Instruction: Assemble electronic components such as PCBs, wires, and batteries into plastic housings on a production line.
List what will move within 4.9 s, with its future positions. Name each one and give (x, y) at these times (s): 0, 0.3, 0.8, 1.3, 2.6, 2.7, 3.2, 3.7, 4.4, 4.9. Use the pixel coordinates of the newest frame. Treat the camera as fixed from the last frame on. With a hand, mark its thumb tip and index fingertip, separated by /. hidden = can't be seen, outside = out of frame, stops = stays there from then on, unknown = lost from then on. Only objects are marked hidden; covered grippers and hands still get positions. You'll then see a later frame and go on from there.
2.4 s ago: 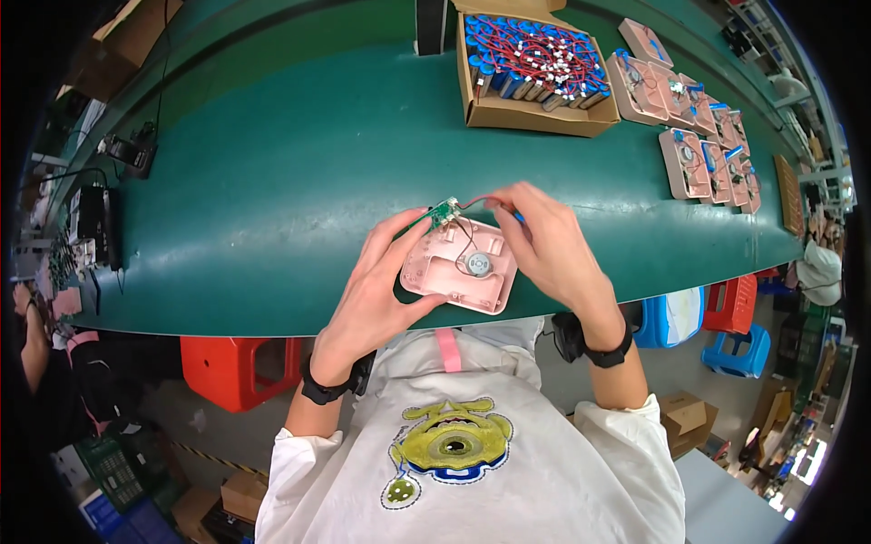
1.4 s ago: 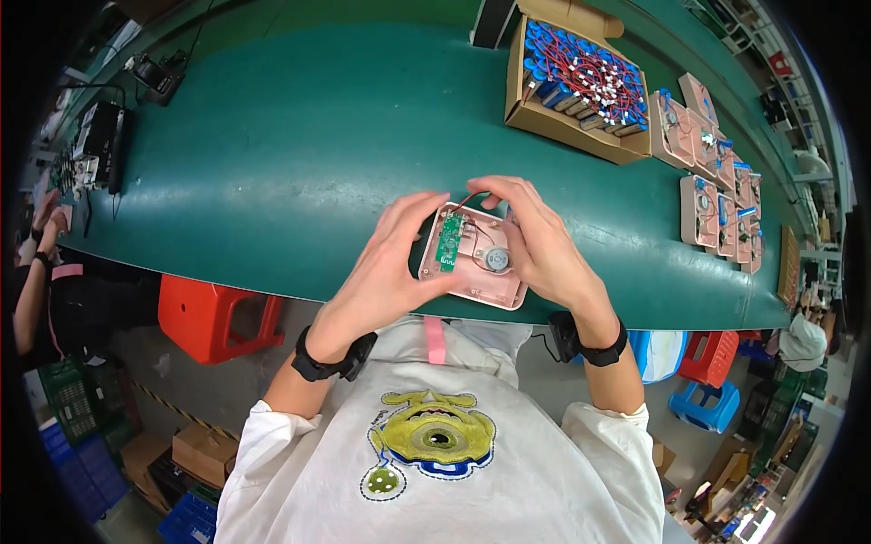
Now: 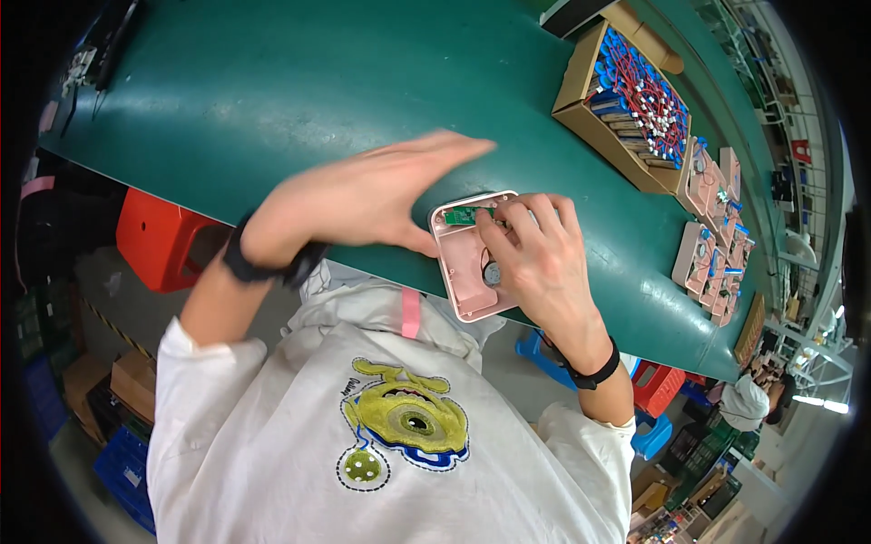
small green circuit board: (465, 215) (462, 218) (477, 222) (486, 216) (487, 222) (487, 223) (506, 219) (502, 217) (497, 218) (493, 221)
blue cylindrical battery: hidden hidden hidden hidden hidden hidden hidden (527, 271) (546, 265) (527, 265)
left hand: (432, 232)/(487, 139) (446, 293)/(416, 227) (439, 275)/(434, 206) (445, 277)/(440, 206) (438, 281)/(448, 206) (439, 281)/(448, 208) (484, 206)/(488, 188) (477, 208)/(480, 196) (481, 215)/(498, 199) (473, 216)/(505, 224)
right hand: (498, 252)/(485, 217) (499, 257)/(485, 223) (512, 253)/(499, 228) (513, 254)/(501, 229) (513, 255)/(508, 239) (518, 247)/(519, 227) (511, 233)/(534, 206) (507, 281)/(535, 255) (519, 266)/(521, 258) (504, 272)/(503, 261)

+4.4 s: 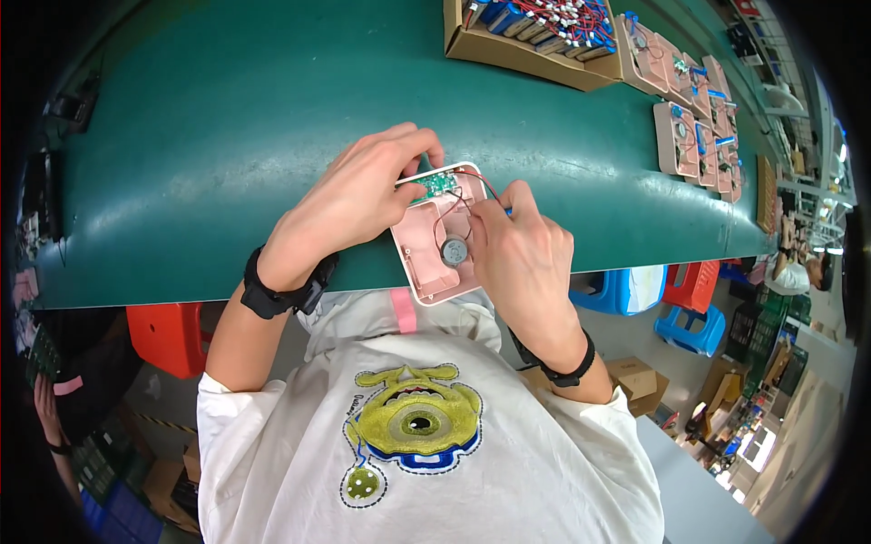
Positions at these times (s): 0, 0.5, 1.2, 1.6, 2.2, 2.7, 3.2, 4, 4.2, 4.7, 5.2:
pink plastic housing with speaker: (444, 234) (441, 237) (446, 235) (445, 236) (443, 235) (444, 236) (446, 239) (446, 239) (447, 239) (448, 241) (420, 230)
blue cylindrical battery: (508, 211) (487, 218) hidden hidden (502, 201) (519, 219) (486, 220) (480, 238) (475, 240) (475, 237) (450, 234)
left hand: (417, 190)/(428, 166) (410, 193)/(444, 188) (407, 191)/(449, 193) (419, 187)/(458, 159) (414, 194)/(458, 159) (415, 192)/(456, 162) (421, 192)/(459, 168) (423, 190)/(464, 168) (421, 188)/(465, 169) (419, 194)/(458, 171) (397, 185)/(420, 164)
right hand: (479, 223)/(478, 214) (467, 235)/(460, 224) (480, 234)/(477, 231) (475, 236)/(471, 230) (475, 237)/(472, 232) (500, 243)/(499, 185) (469, 233)/(484, 203) (475, 234)/(477, 211) (470, 227)/(470, 208) (475, 238)/(501, 180) (450, 303)/(466, 222)

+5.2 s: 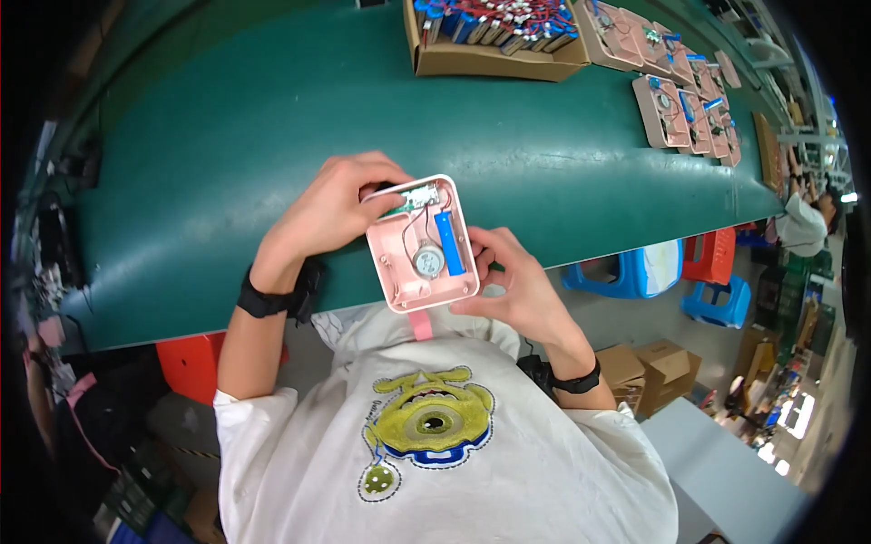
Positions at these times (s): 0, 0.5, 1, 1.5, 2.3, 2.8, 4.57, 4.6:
pink plastic housing with speaker: (421, 243) (422, 250) (424, 254) (390, 238) (431, 239) (488, 262) outside outside
small green circuit board: (414, 200) (401, 184) (401, 181) (365, 166) (404, 160) (452, 184) hidden hidden
blue cylindrical battery: (449, 243) (460, 251) (468, 251) (443, 231) (465, 227) (497, 238) hidden hidden
left hand: (392, 205)/(411, 182) (384, 196)/(407, 169) (381, 182)/(404, 150) (341, 161)/(366, 129) (381, 161)/(409, 130) (424, 190)/(459, 158) (354, 261)/(346, 243) (353, 262)/(345, 244)
right hand: (458, 307)/(464, 230) (468, 307)/(443, 229) (450, 276)/(426, 237) (433, 260)/(407, 236) (466, 260)/(440, 240) (503, 232)/(504, 157) outside outside

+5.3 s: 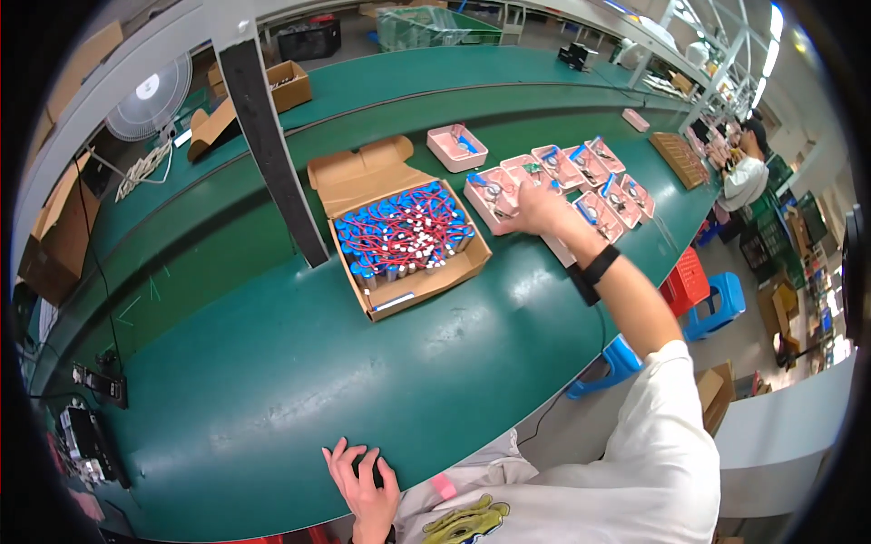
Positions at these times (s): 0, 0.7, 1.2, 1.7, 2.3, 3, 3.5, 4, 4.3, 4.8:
pink plastic housing with speaker: (495, 200) (517, 205) (454, 407) (425, 432) (409, 446) (410, 442) (411, 441) (409, 453) (415, 460) (422, 460)
small green circuit board: hidden hidden (466, 424) (409, 443) (408, 405) (414, 399) (412, 397) (412, 398) (412, 417) (417, 419)
blue cylindrical battery: (476, 181) (484, 186) (418, 397) (412, 400) (449, 444) (448, 445) (450, 443) (456, 451) (460, 462) (463, 463)
left hand: (379, 462)/(375, 452) (423, 450)/(423, 440) (474, 441)/(399, 399) (453, 467)/(379, 417) (394, 459)/(374, 393) (393, 432)/(382, 405) (393, 430)/(387, 401) (388, 434)/(384, 403) (398, 442)/(392, 414) (401, 443)/(397, 413)
right hand: (493, 228)/(522, 188) (513, 238)/(538, 205) (458, 437)/(483, 405) (457, 485)/(467, 449) (445, 413)/(420, 410) (451, 413)/(442, 409) (451, 407)/(439, 401) (447, 397)/(440, 398) (449, 411)/(440, 413) (456, 417)/(435, 417)

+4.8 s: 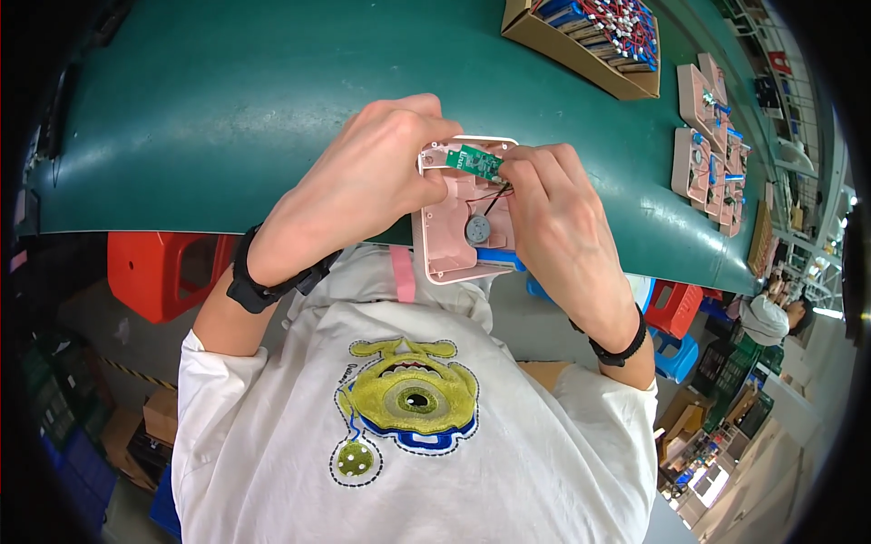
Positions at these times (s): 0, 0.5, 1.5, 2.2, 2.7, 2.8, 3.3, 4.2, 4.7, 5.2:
small green circuit board: (476, 162) (477, 158) (475, 152) (504, 162) (494, 164) (492, 164) (486, 158) (456, 158) (471, 161) (476, 159)
blue cylindrical battery: (499, 257) (488, 247) (501, 214) (505, 231) (497, 224) stops
left hand: (429, 176)/(454, 137) (428, 167)/(444, 135) (419, 167)/(445, 136) (423, 164)/(454, 127) (422, 167)/(452, 132) (423, 166)/(454, 132) (423, 167)/(456, 138) (436, 177)/(465, 144) (444, 175)/(465, 157) (441, 175)/(456, 167)
right hand: (520, 197)/(506, 173) (515, 212)/(527, 174) (495, 218)/(510, 193) (541, 198)/(524, 168) (520, 191)/(514, 163) (516, 187)/(512, 159) (512, 186)/(509, 157) (492, 185)/(483, 168) (501, 176)/(495, 170) (500, 172)/(496, 170)

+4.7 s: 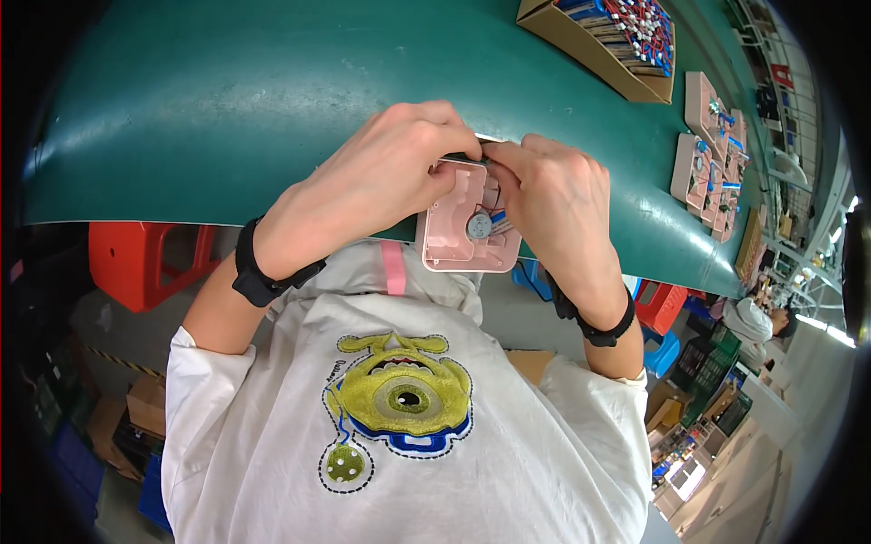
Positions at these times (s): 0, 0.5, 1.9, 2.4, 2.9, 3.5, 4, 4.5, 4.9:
pink plastic housing with speaker: (472, 205) (474, 203) (477, 209) (476, 208) (480, 210) (491, 213) stops
blue cylindrical battery: (498, 218) (497, 219) (513, 221) (530, 219) (524, 207) (520, 213) (516, 218) (517, 228) (519, 227)
left hand: (447, 167)/(471, 149) (443, 167)/(459, 159) (441, 171)/(453, 161) (446, 171)/(456, 160) (451, 170)/(458, 161) (456, 177)/(469, 173) stops
right hand: (506, 171)/(500, 165) (505, 167)/(501, 164) (548, 223)/(558, 191) (515, 223)/(541, 194) (515, 205)/(529, 183) (511, 214)/(507, 199) (509, 212)/(519, 180) (521, 227)/(523, 189) (528, 192)/(535, 180)

